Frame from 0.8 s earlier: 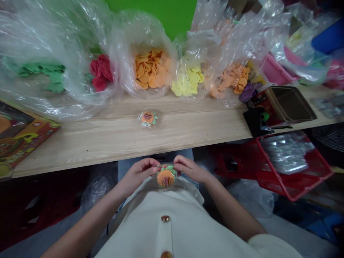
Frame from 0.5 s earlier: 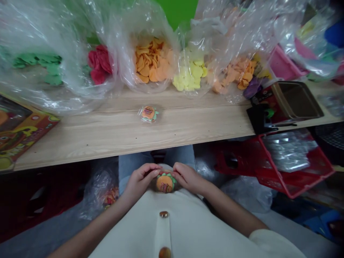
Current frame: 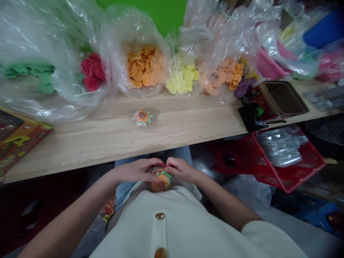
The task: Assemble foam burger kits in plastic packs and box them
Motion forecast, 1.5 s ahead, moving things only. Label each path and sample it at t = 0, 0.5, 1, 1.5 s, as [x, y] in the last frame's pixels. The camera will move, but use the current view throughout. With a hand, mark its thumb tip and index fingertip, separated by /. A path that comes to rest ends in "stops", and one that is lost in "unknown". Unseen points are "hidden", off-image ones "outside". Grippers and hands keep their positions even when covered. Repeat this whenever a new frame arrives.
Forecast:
foam burger in clear plastic pack: [161, 180] [194, 137] [197, 122] [199, 122]
left hand: [157, 180]/[165, 170] [192, 137]/[191, 127] [194, 123]/[191, 117] [197, 122]/[192, 116]
right hand: [167, 167]/[171, 172] [197, 147]/[192, 150] [278, 118]/[277, 120] [272, 125]/[267, 128]

